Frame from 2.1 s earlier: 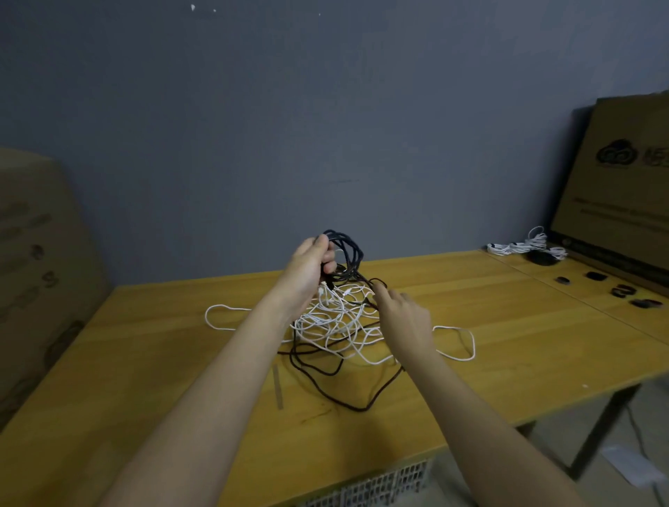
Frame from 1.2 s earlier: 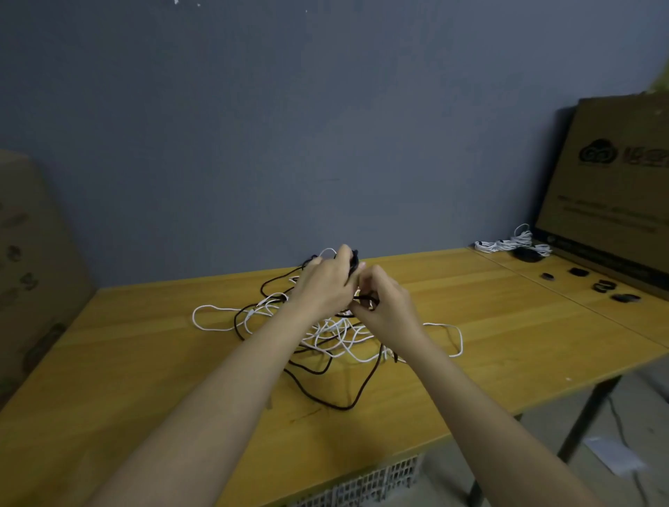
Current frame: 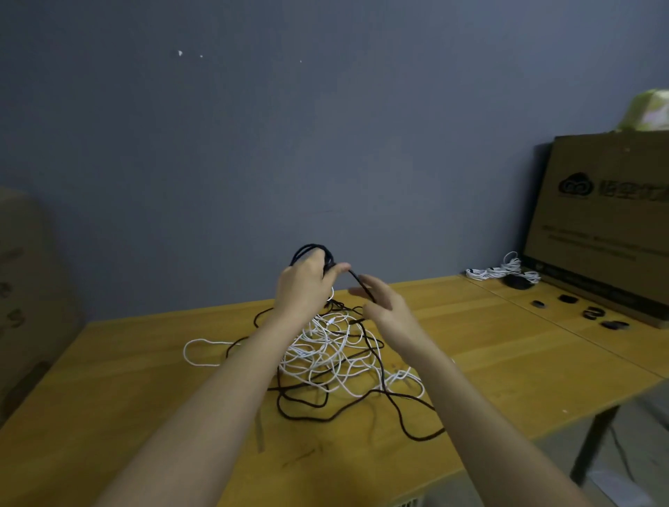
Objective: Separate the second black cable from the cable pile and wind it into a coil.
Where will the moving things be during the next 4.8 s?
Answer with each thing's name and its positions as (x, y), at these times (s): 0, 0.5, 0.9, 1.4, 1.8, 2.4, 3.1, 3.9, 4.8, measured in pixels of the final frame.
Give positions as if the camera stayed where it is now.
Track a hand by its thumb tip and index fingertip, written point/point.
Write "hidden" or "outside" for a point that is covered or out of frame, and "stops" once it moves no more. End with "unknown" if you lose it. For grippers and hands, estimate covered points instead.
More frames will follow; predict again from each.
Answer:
long black cable: (316, 258) (341, 270) (342, 293) (301, 274) (329, 319) (346, 338) (353, 339) (367, 333) (354, 306)
left hand: (347, 260)/(322, 273) (342, 230)/(329, 267) (346, 263)/(327, 290) (321, 269)/(318, 280) (348, 318)/(333, 340) (346, 289)/(340, 331) (363, 297)/(350, 326) (356, 305)/(378, 327) (338, 276)/(344, 303)
right hand: (364, 305)/(356, 275) (395, 216)/(387, 224) (356, 292)/(360, 298) (328, 348)/(322, 348) (339, 337)/(346, 336) (342, 332)/(338, 322) (365, 328)/(351, 330) (375, 325)/(362, 327) (367, 321)/(364, 338)

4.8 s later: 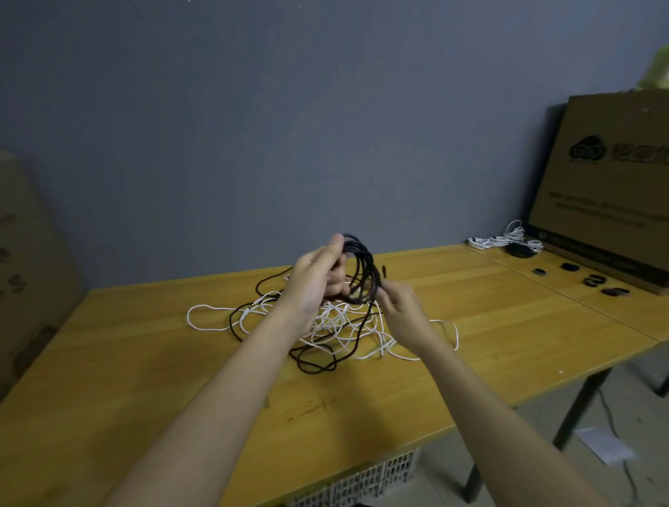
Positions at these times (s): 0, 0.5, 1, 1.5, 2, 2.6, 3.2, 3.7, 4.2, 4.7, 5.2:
long black cable: (358, 269) (329, 242) (336, 238) (332, 308) (293, 317) (327, 284) (382, 173) (404, 187) (398, 241) (365, 233) (334, 218)
left hand: (341, 237)/(347, 264) (338, 237)/(339, 251) (349, 240)/(344, 246) (348, 317)/(327, 313) (316, 340)/(297, 329) (352, 290)/(337, 298) (414, 160)/(378, 188) (423, 146)/(416, 175) (415, 205)/(404, 236) (346, 195)/(358, 223) (349, 211)/(345, 225)
right hand: (370, 284)/(367, 301) (347, 313)/(354, 296) (370, 312)/(365, 299) (422, 301)/(416, 294) (441, 316)/(433, 312) (347, 323)/(340, 334) (442, 187)/(436, 184) (466, 152)/(449, 163) (433, 169)/(439, 189) (384, 261)/(376, 255) (342, 304)/(333, 297)

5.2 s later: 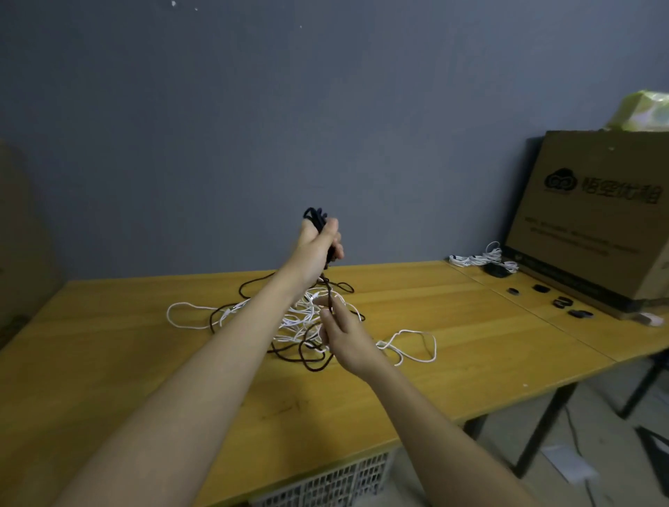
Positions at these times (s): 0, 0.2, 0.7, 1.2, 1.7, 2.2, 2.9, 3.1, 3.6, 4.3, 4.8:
long black cable: (319, 225) (313, 236) (323, 268) (309, 257) (315, 279) (317, 230) (308, 239) (300, 253) (288, 261) (295, 181) (279, 195)
tangle of white cables: (303, 319) (303, 319) (303, 319) (303, 319) (303, 319) (303, 319) (303, 319) (303, 319) (303, 319) (338, 276) (354, 266)
left hand: (334, 219)/(329, 232) (337, 245)/(323, 251) (341, 271)/(319, 284) (330, 262)/(307, 269) (331, 249)/(317, 273) (306, 191)/(312, 220) (332, 253)/(314, 254) (320, 269)/(303, 266) (310, 277)/(284, 274) (320, 184)/(299, 197) (302, 209)/(290, 207)
right hand: (322, 307)/(314, 300) (322, 304)/(315, 300) (329, 286)/(354, 285) (343, 295)/(336, 309) (348, 225)/(365, 232) (331, 281)/(316, 288) (305, 303)/(305, 314) (334, 287)/(324, 300) (352, 292)/(349, 292) (400, 202)/(390, 210) (368, 199)/(365, 216)

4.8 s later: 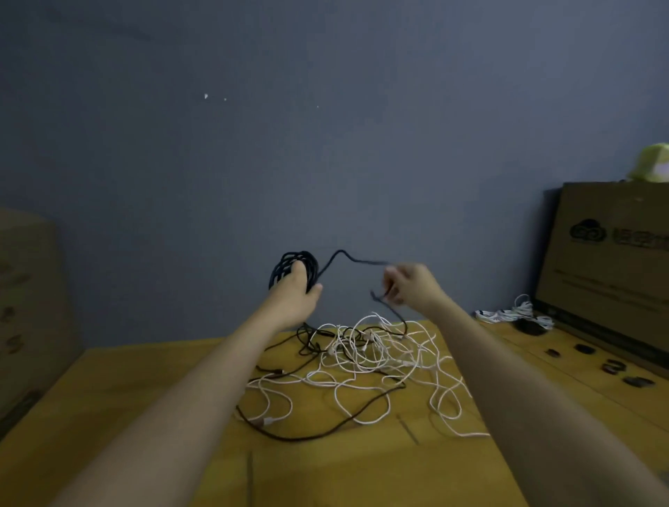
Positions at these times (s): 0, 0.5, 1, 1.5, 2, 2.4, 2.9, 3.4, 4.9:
long black cable: (297, 268) (306, 285) (325, 319) (355, 339) (339, 316) (366, 337) (323, 321) (300, 328) (326, 362)
left hand: (320, 282)/(308, 280) (329, 297)/(314, 301) (342, 334)/(332, 331) (365, 366)/(354, 357) (356, 323)/(341, 335) (383, 314)/(367, 328) (334, 299)/(331, 312) (327, 335)/(311, 336) (354, 383)/(336, 370)
right hand: (388, 268)/(386, 285) (407, 245)/(401, 248) (359, 353)/(359, 335) (425, 367)/(409, 353) (393, 345)/(382, 360) (391, 281)/(386, 307) (324, 383)/(330, 386) (340, 410)/(334, 410) (338, 400)/(335, 398)

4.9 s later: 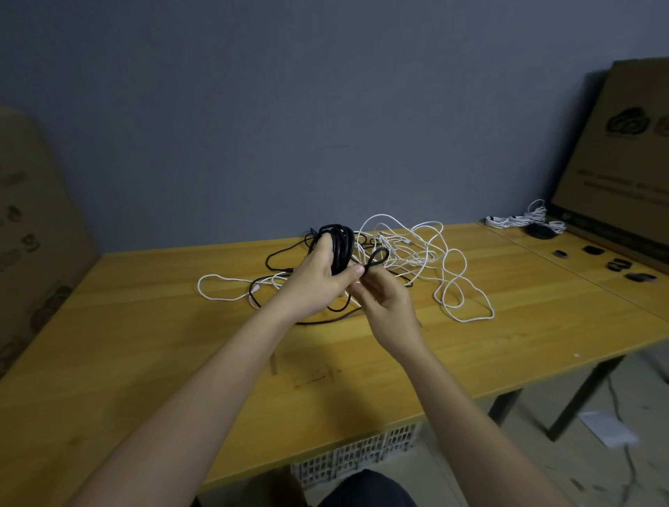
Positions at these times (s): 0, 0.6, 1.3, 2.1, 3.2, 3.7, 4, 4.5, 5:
long black cable: (337, 246) (306, 259) (310, 169) (342, 116) (385, 298) (341, 254) (338, 248) (356, 318) (364, 335)
left hand: (365, 264)/(346, 255) (330, 278)/(313, 268) (337, 188)/(325, 183) (377, 130)/(357, 130) (402, 285)/(391, 306) (353, 237)/(351, 259) (366, 252)/(347, 252) (370, 314)/(356, 330) (367, 306)/(364, 330)
right hand: (349, 281)/(346, 278) (404, 292)/(391, 286) (436, 216)/(423, 207) (404, 178)/(394, 193) (414, 201)/(414, 207) (373, 309)/(363, 309) (358, 333)/(355, 328) (367, 325)/(373, 321) (387, 297)/(374, 303)

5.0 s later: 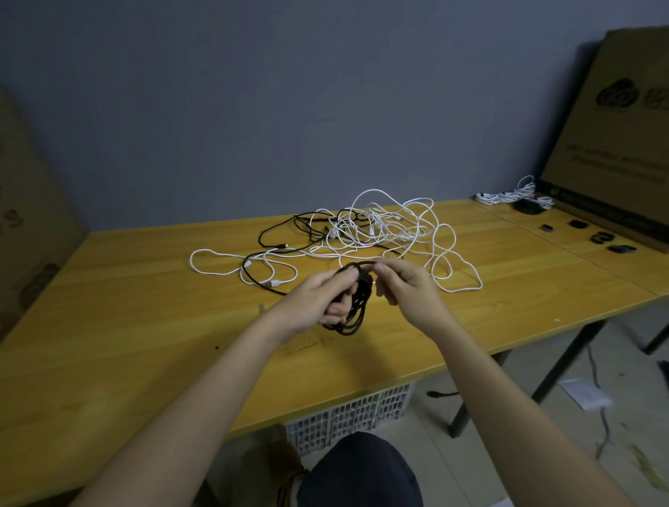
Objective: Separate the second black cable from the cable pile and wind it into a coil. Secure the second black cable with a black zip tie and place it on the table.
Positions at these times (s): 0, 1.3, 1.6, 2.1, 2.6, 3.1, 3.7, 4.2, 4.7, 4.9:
long black cable: (353, 300) (327, 261) (337, 278) (354, 301) (371, 313) (374, 213) (424, 109) (519, 135) (630, 169) (627, 167)
left hand: (355, 271)/(352, 294) (358, 282)/(332, 275) (360, 286)/(336, 293) (366, 278)/(359, 305) (373, 271)/(376, 306) (368, 184)/(378, 208) (438, 76)/(435, 100) (521, 106)/(509, 135) (632, 153)/(606, 176) (626, 153)/(608, 170)
right hand: (375, 264)/(362, 270) (348, 327)/(339, 317) (366, 308)/(353, 311) (371, 253)/(365, 269) (390, 256)/(368, 294) (386, 183)/(371, 200) (443, 90)/(427, 91) (540, 106)/(518, 117) (640, 150)/(628, 154) (647, 144)/(623, 162)

